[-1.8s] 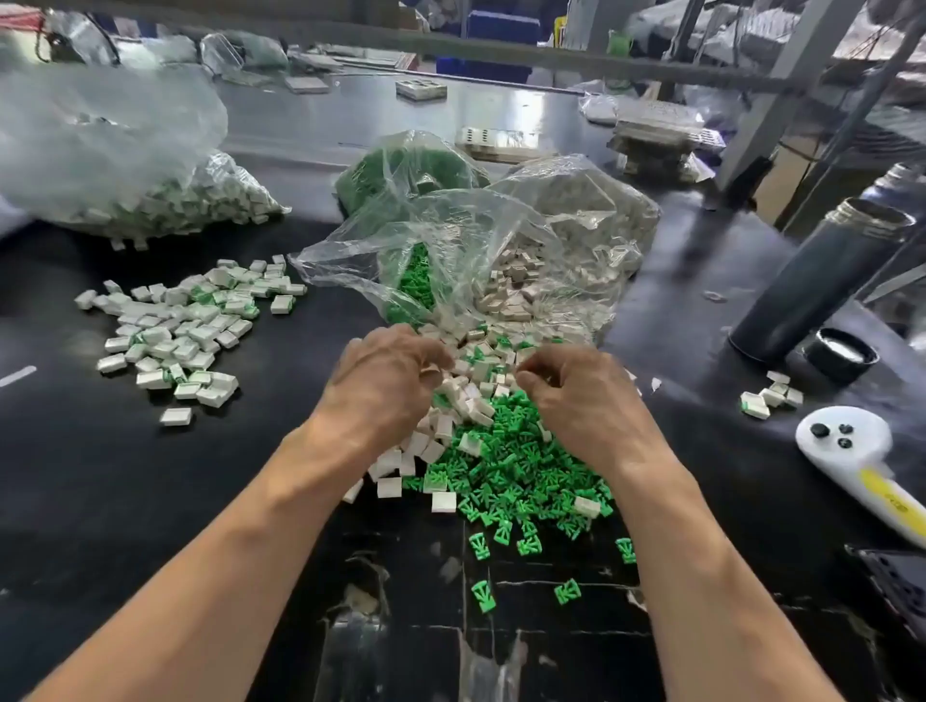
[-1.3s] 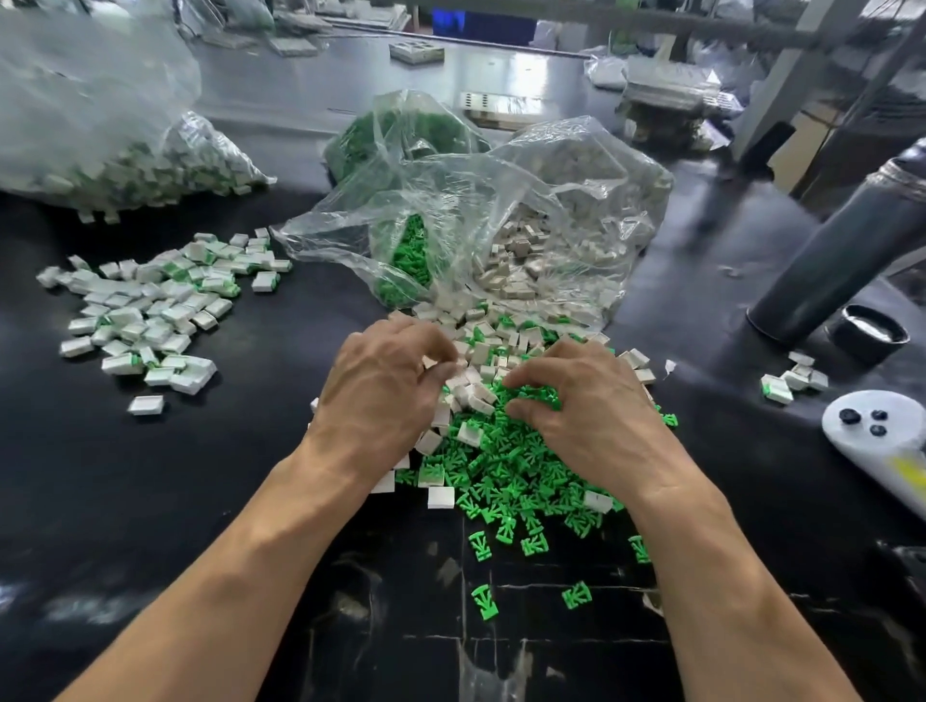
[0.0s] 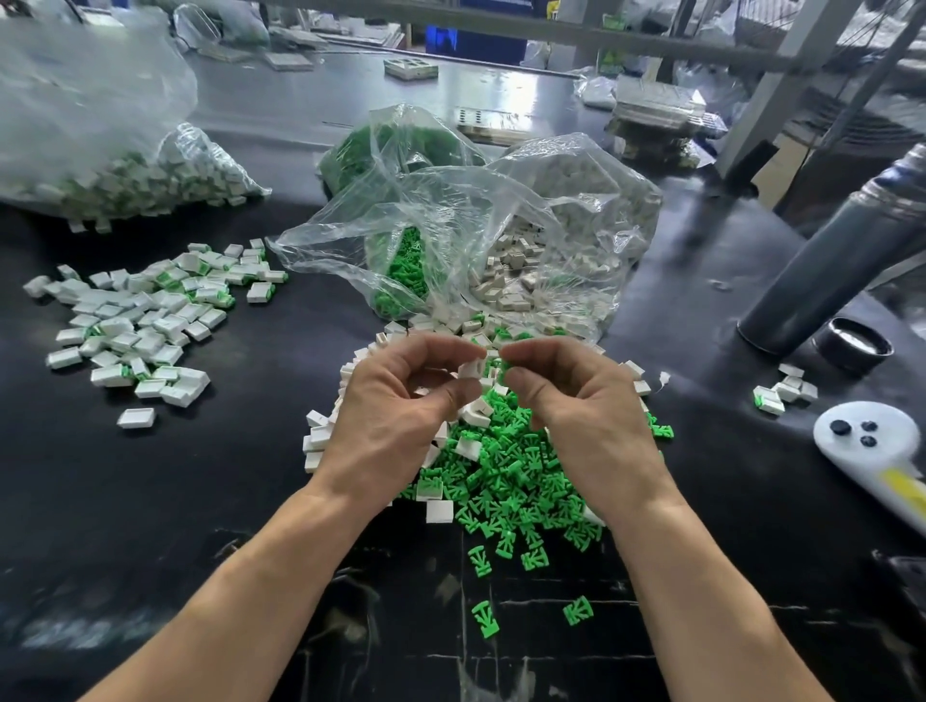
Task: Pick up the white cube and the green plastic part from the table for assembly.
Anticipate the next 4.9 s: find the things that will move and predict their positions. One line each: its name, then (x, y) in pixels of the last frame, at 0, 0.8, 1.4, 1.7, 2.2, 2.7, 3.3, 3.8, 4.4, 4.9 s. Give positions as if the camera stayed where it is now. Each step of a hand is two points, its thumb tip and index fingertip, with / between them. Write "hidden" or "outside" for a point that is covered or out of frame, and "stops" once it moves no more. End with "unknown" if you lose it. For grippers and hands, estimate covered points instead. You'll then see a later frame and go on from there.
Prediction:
white plastic cube: (469, 371) (480, 359) (478, 365) (471, 366) (469, 377) (473, 375) (483, 368) (492, 372) (499, 372) hidden
green plastic clip: (493, 356) (496, 355) (494, 361) (485, 365) (482, 375) (483, 374) (498, 365) (501, 369) stops
left hand: (482, 383)/(482, 352) (483, 373)/(479, 357) (478, 379)/(484, 357) (477, 372)/(473, 356) (467, 387)/(479, 372) (468, 385)/(480, 372) (485, 373)/(487, 369) (495, 373)/(502, 377) (504, 373)/(508, 376) (514, 381)/(514, 377)
right hand: (505, 372)/(501, 353) (500, 368)/(502, 349) (497, 366)/(499, 356) (491, 375)/(492, 368) (486, 386)/(487, 381) (486, 383)/(482, 380) (544, 324)/(465, 401) (515, 334)/(473, 399) (518, 332)/(451, 382) (523, 344)/(460, 369)

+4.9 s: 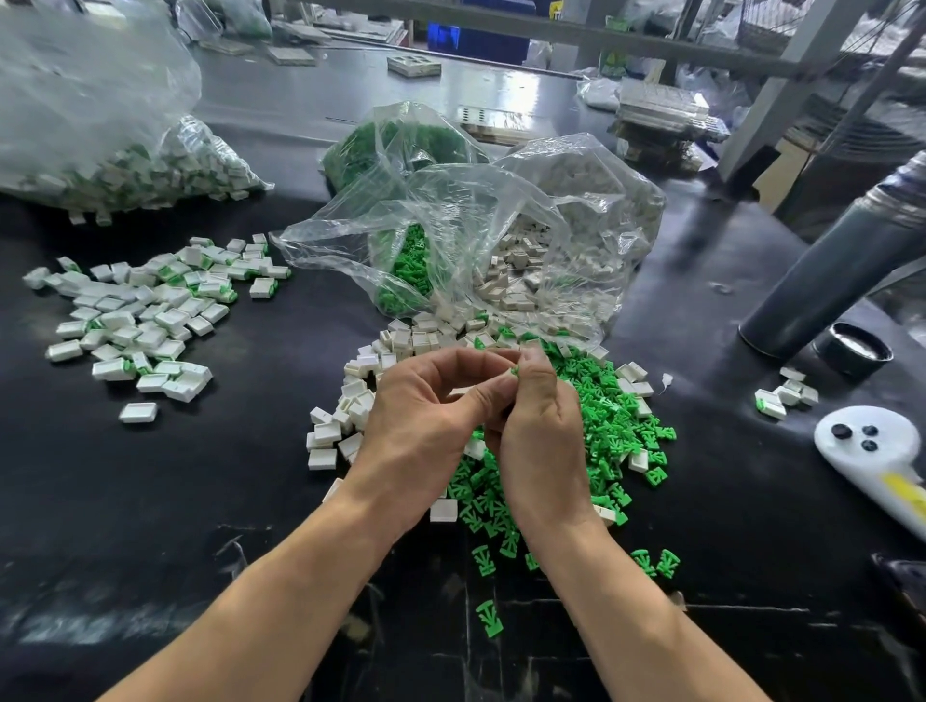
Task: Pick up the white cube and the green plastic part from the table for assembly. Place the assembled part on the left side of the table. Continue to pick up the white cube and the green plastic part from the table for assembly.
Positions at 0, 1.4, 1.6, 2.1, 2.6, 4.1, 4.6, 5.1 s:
white plastic cube: hidden (474, 365) (413, 368) (361, 361) (313, 355) stops
green plastic clip: (514, 372) (488, 356) (456, 355) (385, 352) (323, 350) stops
green plastic clip: hidden hidden hidden hidden hidden (507, 350) (496, 359) (486, 354)
left hand: (521, 381)/(521, 376) (488, 380)/(480, 359) (451, 365)/(445, 348) (313, 338)/(297, 329) (396, 342)/(406, 338) (477, 371)/(468, 346) (485, 379)/(476, 364) (480, 373)/(473, 353)
right hand: (530, 344)/(466, 368) (495, 356)/(487, 373) (499, 356)/(492, 377) (498, 364)/(499, 394) (512, 378)/(512, 376) (517, 356)/(513, 341) (500, 362)/(492, 340) (492, 365)/(490, 344)

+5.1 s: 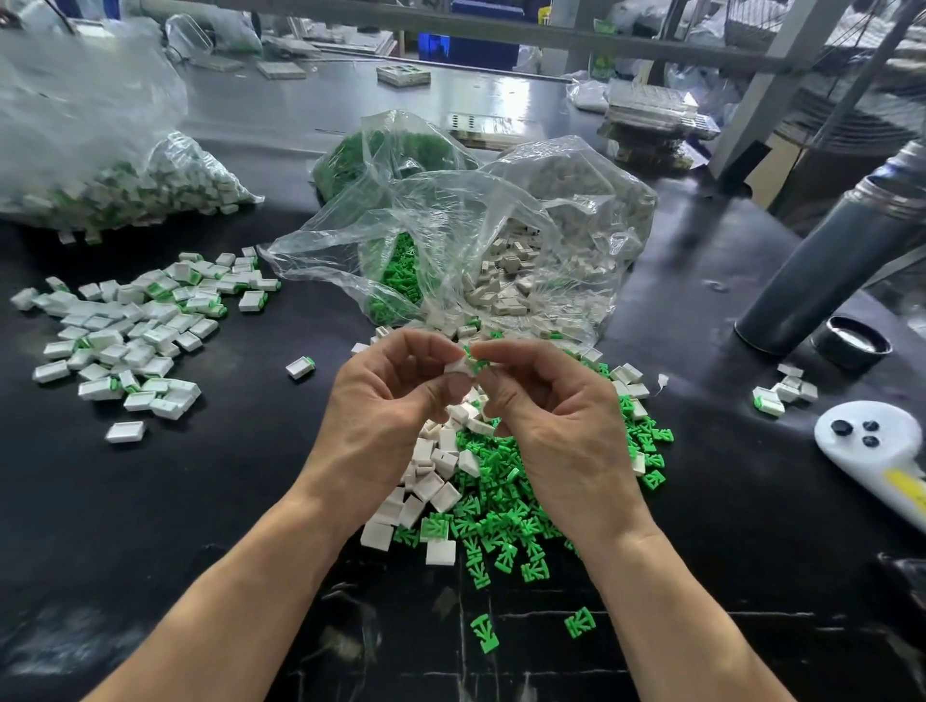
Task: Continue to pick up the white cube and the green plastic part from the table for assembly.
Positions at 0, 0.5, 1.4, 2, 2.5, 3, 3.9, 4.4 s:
white plastic cube: (459, 368) (462, 372) (465, 383) (459, 397) (464, 405) (469, 380) (509, 388) hidden
green plastic clip: (473, 362) (480, 369) (481, 377) (472, 392) (476, 385) (480, 378) (518, 385) (517, 383)
left hand: (468, 381)/(460, 361) (473, 384)/(463, 365) (467, 396)/(470, 376) (465, 409)/(464, 391) (460, 416)/(467, 399) (464, 376)/(473, 375) (507, 398)/(507, 395) (509, 399)/(514, 395)
right hand: (479, 373)/(476, 351) (486, 367)/(492, 359) (483, 379)/(488, 383) (473, 401)/(477, 398) (473, 410)/(474, 411) (481, 388)/(485, 374) (528, 344)/(466, 418) (514, 354)/(468, 410)

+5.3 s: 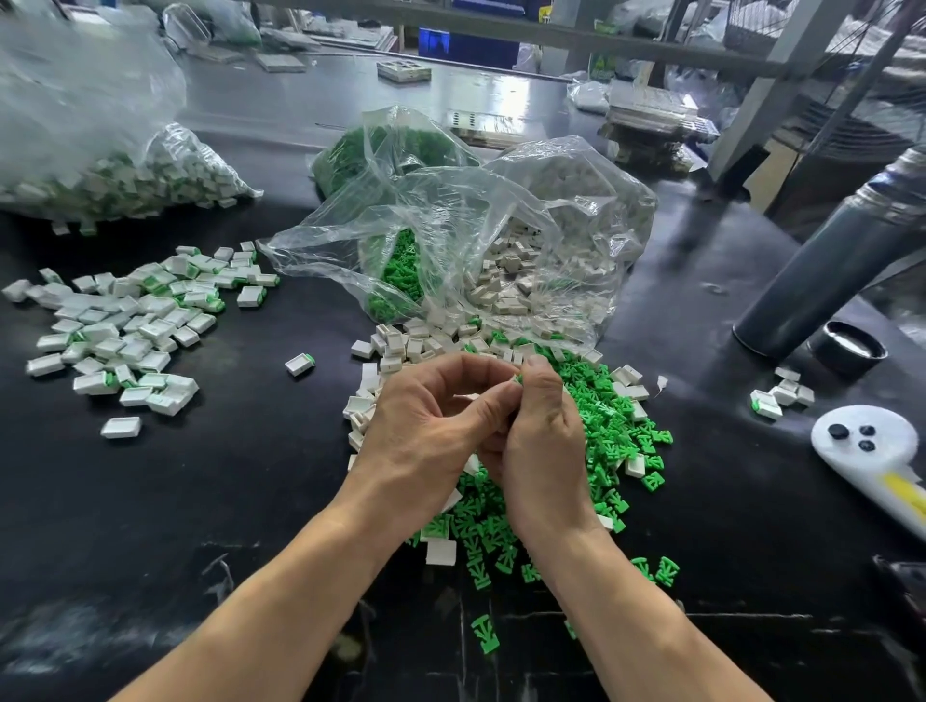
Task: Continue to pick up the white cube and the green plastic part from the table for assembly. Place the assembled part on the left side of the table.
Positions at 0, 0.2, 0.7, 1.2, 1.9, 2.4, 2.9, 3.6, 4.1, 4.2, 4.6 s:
white plastic cube: hidden hidden hidden (482, 365) (481, 384) (470, 376) hidden hidden (302, 363) stops
green plastic clip: (519, 379) (519, 375) (519, 367) (494, 362) (486, 383) (478, 374) hidden hidden (313, 358) stops
green plastic clip: hidden hidden hidden hidden hidden hidden hidden hidden hidden (516, 368) (487, 357)
left hand: (517, 391)/(521, 386) (518, 388)/(522, 384) (522, 376)/(524, 375) (490, 370)/(488, 359) (474, 393)/(488, 375) (466, 383)/(474, 362) (378, 352)/(368, 338) (425, 370)/(424, 354) (468, 405)/(474, 397) (463, 391)/(471, 382) (447, 357)/(456, 339)
right hand: (530, 348)/(463, 393) (529, 347)/(464, 384) (531, 344)/(463, 376) (534, 330)/(509, 363) (488, 384)/(488, 377) (481, 378)/(483, 377) (528, 359)/(527, 368) (512, 385)/(513, 370) (524, 362)/(526, 360) (521, 356)/(524, 355) (494, 362)/(498, 355)

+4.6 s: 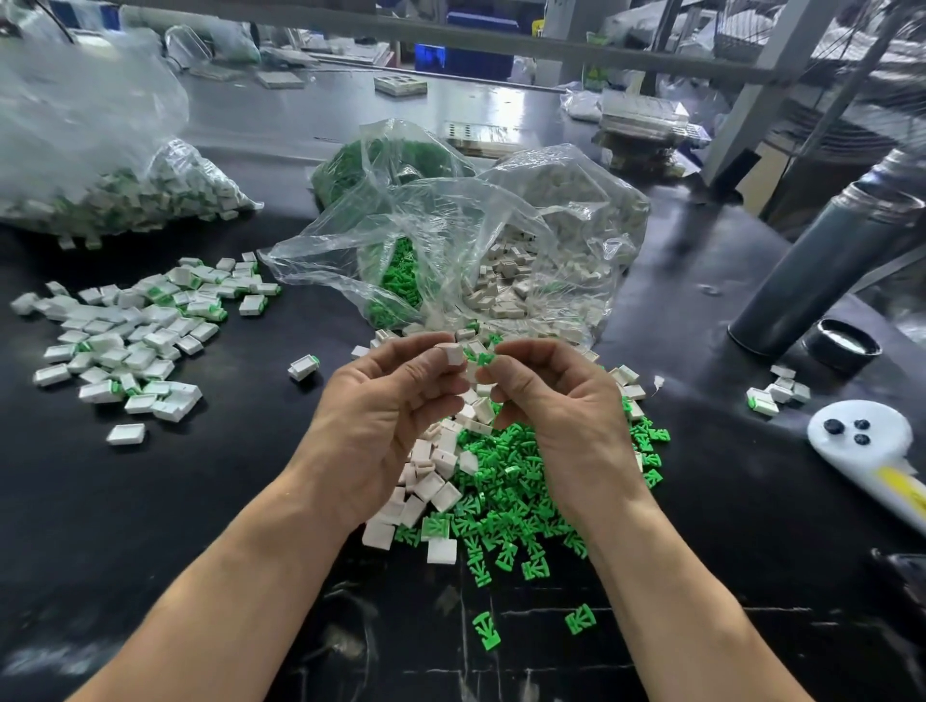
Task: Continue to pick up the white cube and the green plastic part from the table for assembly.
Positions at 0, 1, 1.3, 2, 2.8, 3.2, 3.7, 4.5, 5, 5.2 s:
white plastic cube: (451, 353) (475, 370) (470, 371) (449, 370) (459, 370) (492, 379) hidden hidden (477, 367) (478, 371)
green plastic clip: (483, 358) (486, 363) (482, 365) (460, 364) (471, 366) (502, 378) (510, 373) (494, 366) (484, 361) (485, 361)
left hand: (444, 358)/(453, 341) (474, 380)/(467, 365) (473, 379)/(465, 368) (455, 382)/(455, 369) (463, 376)/(463, 366) (499, 386)/(494, 382) (514, 385)/(512, 381) (512, 384)/(514, 378) (490, 371)/(480, 364) (493, 383)/(478, 358)
right hand: (490, 363)/(494, 356) (494, 365)/(500, 360) (493, 370)/(493, 364) (467, 374)/(467, 371) (483, 368)/(473, 368) (511, 330)/(455, 404) (518, 346)/(459, 375) (530, 341)/(467, 366) (496, 348)/(485, 366) (493, 353)/(489, 366)

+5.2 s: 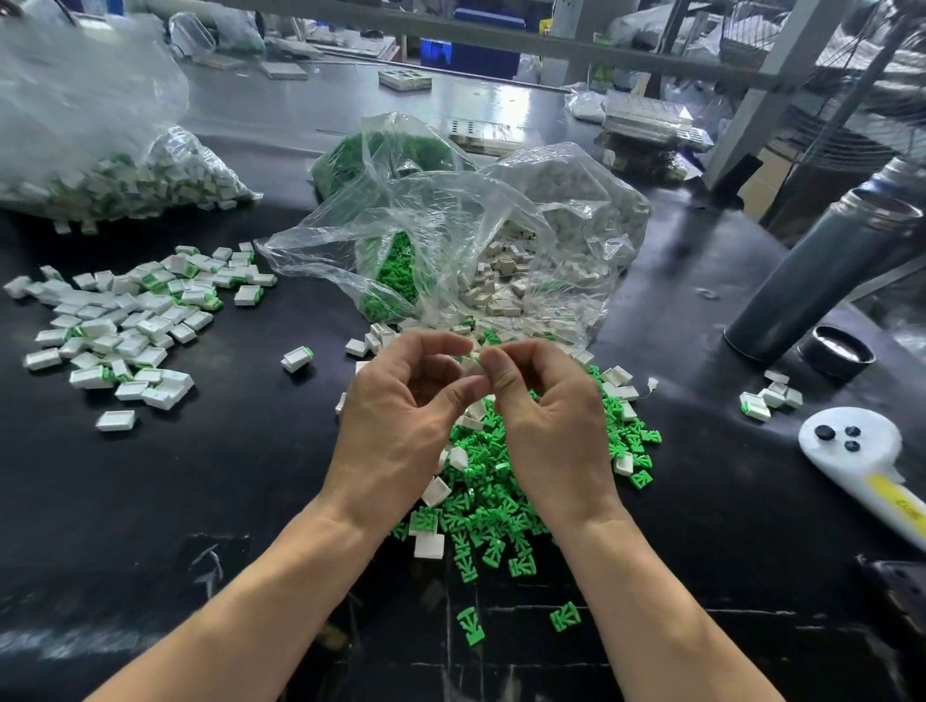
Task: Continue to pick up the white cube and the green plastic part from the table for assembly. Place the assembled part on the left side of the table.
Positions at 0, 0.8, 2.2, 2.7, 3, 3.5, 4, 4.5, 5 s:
white plastic cube: (469, 366) (296, 359) (291, 353) stops
green plastic clip: (476, 356) (305, 356) (304, 349) stops
white plastic cube: hidden hidden (442, 367) (463, 369) (463, 369) (460, 370) (460, 383) stops
green plastic clip: hidden hidden (486, 363) (476, 362) (477, 366) (476, 368) (473, 382) hidden hidden
left hand: (485, 379)/(470, 353) (301, 360)/(299, 339) (453, 377)/(452, 353) (460, 379)/(457, 357) (464, 376)/(463, 360) (465, 374)/(461, 351) (449, 393)/(463, 380) (450, 393)/(464, 384) (453, 391)/(468, 386)
right hand: (486, 349)/(482, 362) (516, 373)/(516, 375) (491, 376)/(485, 347) (483, 374)/(480, 358) (480, 372)/(478, 354) (478, 377)/(482, 374) (475, 394)/(473, 391) stops

